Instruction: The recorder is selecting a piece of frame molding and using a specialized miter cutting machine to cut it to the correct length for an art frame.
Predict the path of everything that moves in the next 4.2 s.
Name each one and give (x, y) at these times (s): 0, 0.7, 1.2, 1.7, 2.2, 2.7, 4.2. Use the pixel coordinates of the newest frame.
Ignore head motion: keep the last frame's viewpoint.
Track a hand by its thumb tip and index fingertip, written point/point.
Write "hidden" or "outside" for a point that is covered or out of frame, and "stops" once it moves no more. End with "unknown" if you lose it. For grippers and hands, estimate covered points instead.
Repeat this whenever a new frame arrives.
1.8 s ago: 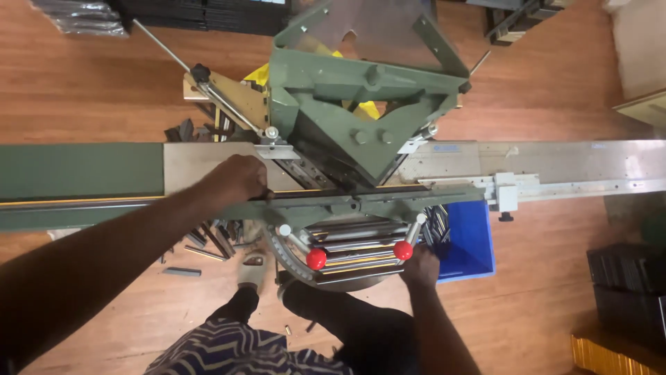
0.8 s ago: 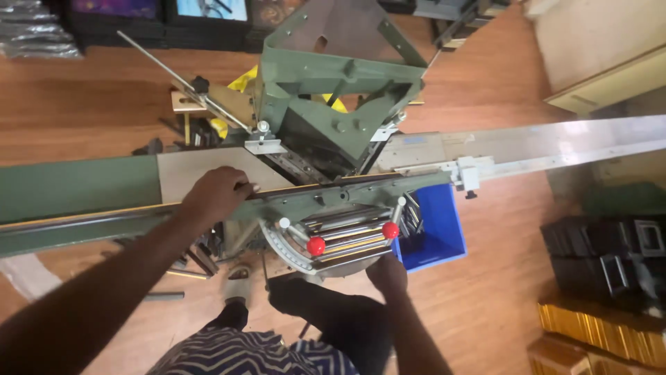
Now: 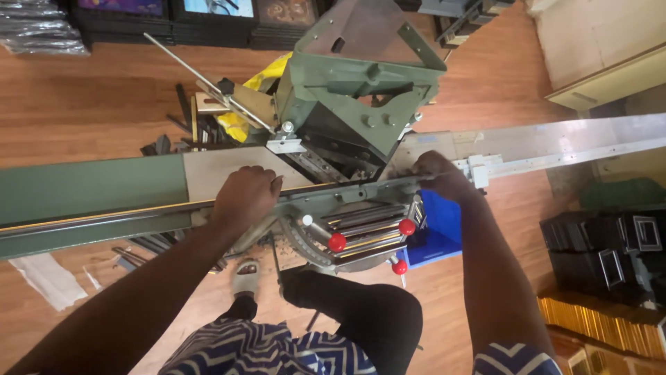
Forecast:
long black and gold molding strip: (172, 210) (166, 214) (131, 221) (158, 215) (157, 216) (175, 215) (181, 210)
short black molding piece: (411, 174) (371, 264) (372, 250) (370, 256) hidden hidden hidden
cutter lever with red knob: (400, 267) (400, 267) (400, 267) (400, 267) (403, 269) (410, 256) (421, 237)
left hand: (281, 183)/(268, 189) (280, 185)/(267, 189) (244, 194)/(242, 190) (267, 189)/(268, 186) (276, 191)/(275, 190) (275, 195)/(277, 194) (279, 197)/(279, 196)
right hand: (419, 187)/(417, 169) (379, 262)/(363, 271) (371, 244)/(358, 268) (386, 262)/(370, 284) (399, 263)/(408, 262) (396, 243)/(403, 243) (399, 236)/(406, 235)

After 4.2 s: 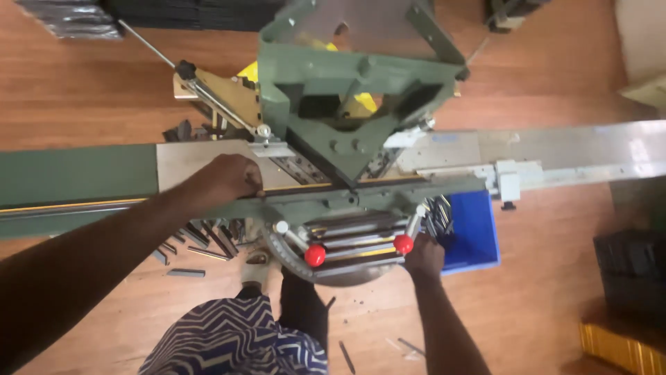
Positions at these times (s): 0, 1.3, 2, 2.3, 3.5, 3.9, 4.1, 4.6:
long black and gold molding strip: (140, 202) (134, 204) (132, 206) (126, 202) (157, 199) (166, 202) (158, 202) (166, 202)
short black molding piece: hidden (523, 185) (361, 253) (363, 257) (357, 261) hidden hidden hidden
cutter lever with red knob: (424, 252) (404, 275) (404, 275) (404, 275) (399, 280) (413, 270) (419, 262) (418, 263)
left hand: (255, 195)/(256, 194) (260, 177)/(248, 185) (256, 181)/(247, 180) (241, 188)/(241, 182) (280, 185)/(285, 183) (282, 188)/(285, 190) (277, 189)/(284, 194) (281, 187)/(279, 191)
right hand: (399, 248)/(408, 247) (461, 204)/(471, 200) (352, 258)/(341, 270) (352, 261)/(342, 272) (392, 280)/(403, 273) (396, 254)/(401, 254) stops

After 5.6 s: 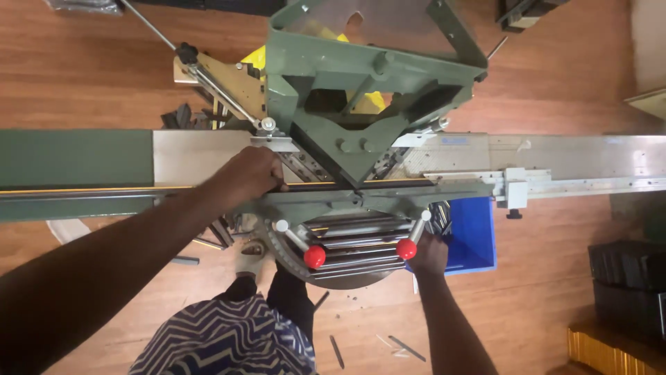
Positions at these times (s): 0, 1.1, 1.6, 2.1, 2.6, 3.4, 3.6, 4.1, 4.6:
long black and gold molding strip: (166, 192) (157, 191) (168, 196) (165, 193) (166, 194) (108, 195) (47, 185) outside outside
cutter lever with red knob: (429, 250) (401, 281) (407, 282) (415, 272) (421, 260) (434, 256) (409, 263) stops
left hand: (276, 182)/(279, 184) (280, 185)/(285, 184) (284, 186)/(288, 186) (279, 182)/(282, 186) (264, 188)/(271, 188) (209, 186)/(225, 179) (177, 179)/(194, 173) (111, 186)/(125, 173) (80, 281)/(113, 256)
right hand: (406, 241)/(416, 237) (379, 272)/(391, 254) (384, 263)/(395, 259) (395, 253)/(400, 253) (405, 251)/(409, 251) (414, 251)/(422, 241) (434, 239)/(446, 238) (216, 205)/(220, 178) (271, 337)/(273, 316)

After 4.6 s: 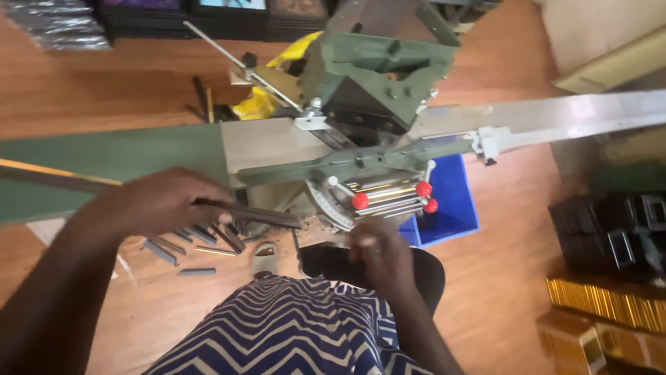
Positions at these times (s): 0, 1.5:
long black and gold molding strip: (114, 187) (93, 162)
left hand: (227, 212)/(235, 202) (265, 176)/(266, 161)
right hand: (364, 236)/(357, 230) (337, 209)/(369, 161)

